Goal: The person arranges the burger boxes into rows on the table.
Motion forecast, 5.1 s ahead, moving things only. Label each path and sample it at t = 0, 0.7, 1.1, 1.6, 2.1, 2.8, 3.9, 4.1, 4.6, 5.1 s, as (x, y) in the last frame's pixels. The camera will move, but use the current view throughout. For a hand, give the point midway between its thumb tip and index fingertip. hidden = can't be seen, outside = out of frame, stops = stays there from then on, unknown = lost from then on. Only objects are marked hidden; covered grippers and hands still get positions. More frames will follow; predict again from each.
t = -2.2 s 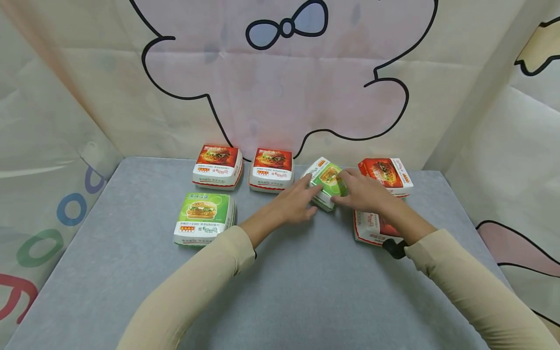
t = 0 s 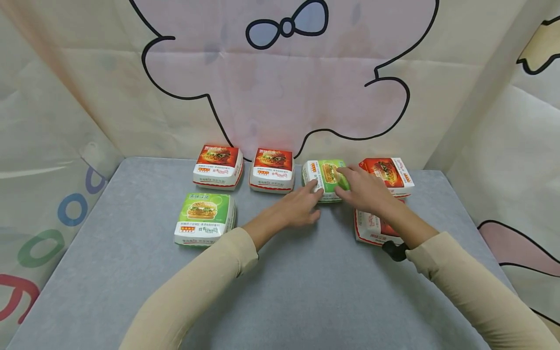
left hand: (327, 201) (329, 204) (328, 198) (323, 194) (323, 197) (326, 199) (327, 198) (330, 198) (349, 219) (369, 234)
right hand: (340, 180) (337, 187) (336, 186) (337, 186) (341, 184) (343, 179) (340, 179) (349, 180) (388, 191) (398, 202)

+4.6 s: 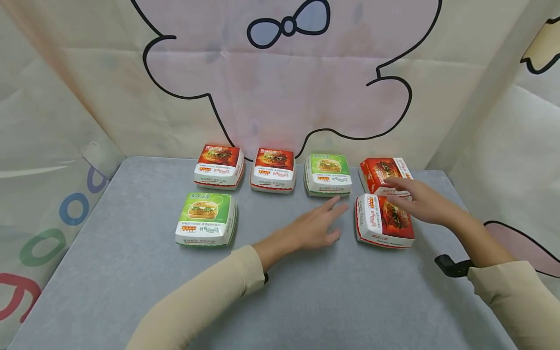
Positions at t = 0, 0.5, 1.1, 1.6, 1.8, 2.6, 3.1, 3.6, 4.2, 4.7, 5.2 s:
red and white burger box: (385, 219) (385, 219) (374, 223) (363, 223) (360, 224) (339, 226) (323, 226) (311, 227) (297, 228) (287, 229) (282, 228)
left hand: (350, 219) (371, 234) (366, 231) (357, 232) (352, 232) (331, 236) (317, 233) (307, 229) (294, 229) (283, 231) (280, 227)
right hand: (389, 192) (400, 202) (385, 208) (375, 209) (371, 209) (350, 211) (334, 210) (322, 211) (306, 210) (298, 216) (299, 227)

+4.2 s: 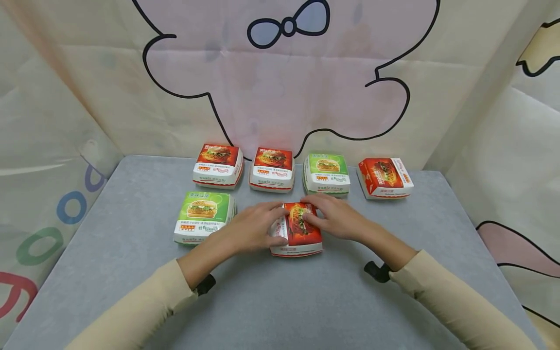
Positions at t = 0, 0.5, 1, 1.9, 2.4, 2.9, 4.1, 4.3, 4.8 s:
red and white burger box: (296, 227) (286, 228) (281, 227) (280, 227) (278, 226) (275, 225) (268, 221) stops
left hand: (292, 228) (282, 231) (279, 226) (281, 227) (279, 225) (275, 226) (268, 222) (269, 220) (301, 200)
right hand: (304, 210) (297, 215) (298, 226) (299, 226) (296, 231) (295, 228) (297, 212) (322, 187) (377, 158)

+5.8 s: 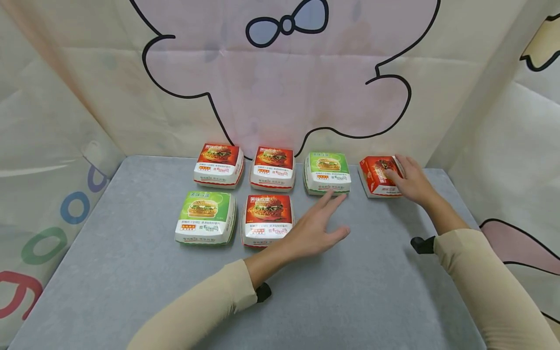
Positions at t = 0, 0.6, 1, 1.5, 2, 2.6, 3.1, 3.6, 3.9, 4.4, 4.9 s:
red and white burger box: (386, 175) (385, 180) (383, 185) (383, 196) (375, 205) (365, 217) (353, 221) (348, 222) stops
right hand: (396, 161) (394, 169) (393, 175) (395, 186) unknown

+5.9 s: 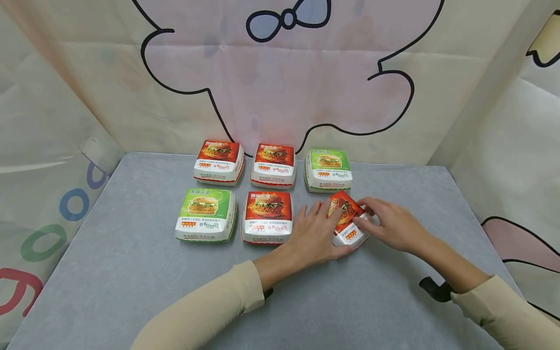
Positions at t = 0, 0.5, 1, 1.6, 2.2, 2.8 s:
left hand: (352, 230) (349, 228) (346, 227) (342, 226) stops

